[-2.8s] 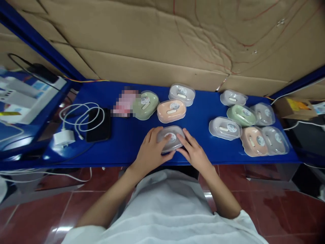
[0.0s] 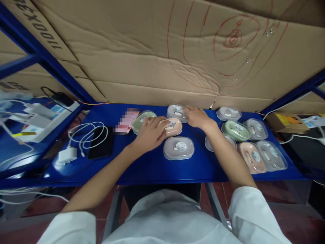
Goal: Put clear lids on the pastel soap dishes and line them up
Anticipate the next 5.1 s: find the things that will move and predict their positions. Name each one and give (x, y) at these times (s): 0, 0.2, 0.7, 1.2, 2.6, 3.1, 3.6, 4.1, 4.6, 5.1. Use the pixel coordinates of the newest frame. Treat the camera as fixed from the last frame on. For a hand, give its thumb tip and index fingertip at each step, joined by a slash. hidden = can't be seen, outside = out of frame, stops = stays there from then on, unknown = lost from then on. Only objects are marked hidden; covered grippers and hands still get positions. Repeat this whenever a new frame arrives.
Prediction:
grey soap dish body: (179, 148) (179, 148) (179, 148) (179, 148) (179, 148) (179, 148) (179, 148) (179, 148) (177, 140) (181, 145)
peach soap dish body: (172, 127) (172, 127) (172, 127) (172, 127) (169, 109) (165, 119) (165, 119) (164, 115) stops
green soap dish body: (142, 121) (147, 118) (162, 118) (162, 118) (159, 102) stops
grey soap dish body: (177, 113) (176, 112) (186, 118) (186, 117) (195, 115) stops
clear lid with sticker: (179, 147) (179, 147) (179, 147) (179, 147) (179, 147) (179, 147) (179, 147) (175, 146) (179, 138) (180, 115)
clear lid with sticker: (172, 125) (172, 125) (172, 125) (172, 125) (173, 114) (180, 114) stops
clear lid with sticker: (143, 120) (148, 117) (162, 117) (147, 108) stops
clear lid with sticker: (177, 111) (176, 111) (186, 117) (208, 113) stops
left hand: (165, 134)/(170, 126) (153, 128)/(159, 121) (160, 119)/(161, 115) (159, 130)/(166, 125) (170, 137)/(171, 130) (170, 141)/(173, 130) (169, 132)/(174, 129) (165, 129)/(171, 125) (173, 158)/(176, 149) (180, 162)/(183, 156)
right hand: (185, 118)/(180, 110) (183, 121)/(178, 108) (193, 119)/(191, 110) (190, 124)/(184, 118) (180, 123)/(176, 118) (179, 126)/(173, 122) (179, 126)/(175, 124) (178, 164)/(172, 144) (183, 152)/(180, 137) (186, 137)/(182, 126)

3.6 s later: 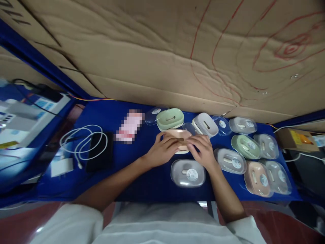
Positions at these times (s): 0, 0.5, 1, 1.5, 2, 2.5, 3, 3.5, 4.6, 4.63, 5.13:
grey soap dish body: (188, 174) (188, 174) (188, 172) (191, 170) (194, 157) (196, 142) (190, 114) (189, 107) stops
peach soap dish body: (178, 138) (174, 129) (174, 132) (174, 132) (174, 132) (174, 132) (174, 132) (174, 132) (159, 136) stops
grey soap dish body: (231, 161) (231, 161) (231, 161) (231, 161) (231, 161) (231, 161) (231, 161) (231, 161) (222, 159) (219, 161) (200, 174)
clear lid with sticker: (189, 174) (187, 172) (189, 159) (193, 131) stops
clear lid with sticker: (232, 161) (232, 161) (232, 161) (232, 161) (232, 161) (232, 161) (232, 161) (232, 161) (222, 160) (219, 161) (208, 127)
cream soap dish tray: hidden hidden hidden hidden hidden (192, 167) (185, 166) (197, 112) (208, 112) stops
left hand: (178, 146)/(184, 143) (173, 140)/(181, 136) (183, 182)/(187, 172) (189, 183)/(193, 176) (190, 169)/(193, 160) (184, 151)/(185, 148) (179, 123)/(182, 114) (157, 121)/(156, 115) (177, 148)/(186, 143) (182, 154)/(192, 151) (197, 191)/(200, 178)
right hand: (191, 143)/(186, 139) (188, 188)/(183, 166) (192, 171)/(191, 155) (198, 158)/(196, 147) (188, 177)/(190, 173) (203, 167)/(201, 167) (197, 168)/(192, 165) (206, 118)/(201, 113) (224, 171)/(223, 151) (222, 172)/(220, 153) (199, 144)/(198, 127)

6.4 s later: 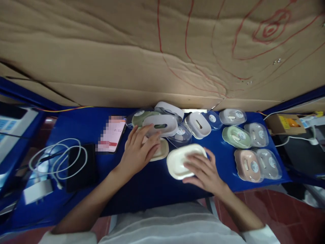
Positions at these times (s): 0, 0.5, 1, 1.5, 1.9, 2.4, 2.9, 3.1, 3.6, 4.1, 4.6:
peach soap dish body: (249, 165) (239, 157) (232, 159) (169, 162) (170, 159) (171, 144) (190, 125) stops
green soap dish body: (237, 137) (237, 137) (237, 137) (237, 137) (237, 137) (237, 137) (237, 137) (231, 135) (231, 133) (167, 163) (167, 160)
clear lid with sticker: (250, 165) (244, 159) (235, 160) (184, 159) (196, 123) (212, 150) stops
clear lid with sticker: (238, 136) (238, 136) (238, 136) (238, 136) (238, 136) (238, 136) (238, 136) (233, 134) (234, 132) (173, 161) (192, 123)
cream soap dish tray: (186, 161) (184, 138) (188, 158) (191, 158) (194, 158) stops
cream soap dish tray: hidden hidden hidden hidden hidden (161, 160) (174, 160) (176, 155) (175, 157) hidden hidden
left hand: (157, 144)/(162, 132) (160, 154)/(170, 152) (182, 180)/(188, 176) (175, 189)/(159, 145) (178, 185)/(162, 143) (170, 171)/(153, 138) (179, 179)/(169, 145) (177, 169)/(169, 144) (175, 170)/(180, 159) (179, 188)/(158, 146) (176, 180)/(161, 140)
right hand: (182, 180)/(183, 166) (238, 151)/(246, 142) (225, 165)/(237, 158) (190, 178)/(187, 157) (197, 137)/(194, 126) (192, 160)/(184, 145) (226, 132)/(228, 122) (224, 138)/(234, 126) (222, 138)/(237, 124) (170, 187)/(168, 145) (192, 130)/(185, 114)

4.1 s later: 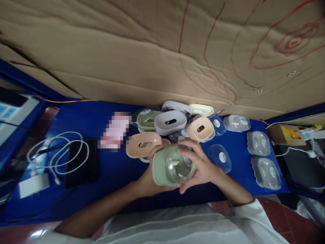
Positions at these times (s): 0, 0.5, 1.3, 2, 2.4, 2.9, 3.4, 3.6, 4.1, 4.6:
green soap dish body: (172, 166) (172, 162) (166, 152) (184, 128) stops
grey soap dish body: (266, 173) (266, 173) (266, 173) (266, 173) (266, 173) (260, 172) (218, 170) (177, 172) (146, 136) (171, 165)
clear lid with sticker: (180, 165) (200, 127) (205, 130) stops
clear lid with sticker: (268, 173) (268, 173) (268, 173) (268, 173) (268, 173) (262, 172) (221, 170) (182, 172) (183, 159) hidden
cream soap dish tray: hidden hidden hidden (157, 154) (188, 117) stops
left hand: (182, 192)/(166, 148) (180, 184)/(168, 142) unknown
right hand: (175, 192)/(177, 149) (198, 134)/(193, 117) (180, 172)/(172, 157) (177, 172)/(167, 166) (210, 134)/(208, 122) (250, 178)/(267, 172) (214, 187)/(232, 181) (183, 193)/(189, 178) (185, 170)/(188, 159) (178, 193)/(177, 170)

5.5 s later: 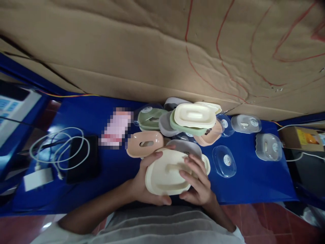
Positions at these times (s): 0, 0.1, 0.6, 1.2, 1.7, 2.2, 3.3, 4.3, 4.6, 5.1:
grey soap dish body: (269, 147) (269, 147) (269, 147) (266, 149) (263, 154) (226, 157) (183, 159) (159, 166) (170, 164) (200, 161)
clear lid with sticker: (270, 147) (270, 147) (270, 147) (267, 149) (267, 154) (237, 157) (186, 156) (187, 154) (191, 143) (191, 143)
cream soap dish tray: (170, 172) (170, 168) (187, 158) (184, 154) stops
cream soap dish tray: hidden hidden hidden hidden hidden (212, 167) hidden hidden hidden (144, 167)
left hand: (172, 213)/(160, 156) (171, 211)/(160, 153) (176, 183)/(167, 168) (176, 175)/(182, 168) (176, 177)/(184, 172) (180, 204)/(174, 165) (122, 173)/(119, 161) (164, 189)/(148, 156) (171, 191)/(158, 162) (161, 178)/(149, 161)
right hand: (181, 199)/(182, 173) (180, 193)/(177, 173) (198, 173)/(194, 168) (249, 153)/(265, 150) (252, 158)/(269, 159) (217, 180)/(235, 162) (188, 177)/(199, 162) (189, 173)/(196, 156) (174, 187)/(169, 172) (221, 185)/(206, 170)

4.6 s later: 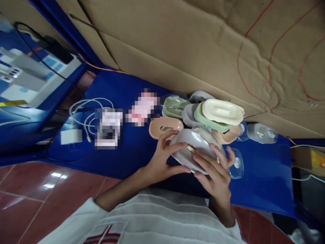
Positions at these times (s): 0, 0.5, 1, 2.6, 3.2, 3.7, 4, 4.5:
grey soap dish body: (196, 148) (225, 151) (257, 151) (245, 128) stops
grey soap dish body: (262, 134) (262, 134) (262, 134) (280, 150) (180, 152) (214, 131) (229, 94) (219, 101)
clear lid with sticker: (264, 133) (264, 133) (264, 133) (289, 154) (216, 118) (170, 95) stops
cream soap dish tray: hidden (185, 142) (161, 110) (147, 92) stops
cream soap dish tray: hidden hidden hidden hidden hidden (179, 146) (165, 127) (162, 131)
left hand: (190, 173)/(186, 144) (182, 160)/(175, 143) (165, 124)/(152, 120) (179, 139)/(183, 119) (185, 178)/(167, 132) (194, 179)/(175, 125) (175, 138)/(160, 114) (166, 136)/(163, 121)
right hand: (194, 170)/(191, 157) (242, 177)/(227, 162) (235, 160)/(232, 151) (261, 153)/(295, 143) (215, 132)/(225, 99) (234, 160)/(221, 138) (231, 111)/(226, 99) (234, 138)/(229, 133)

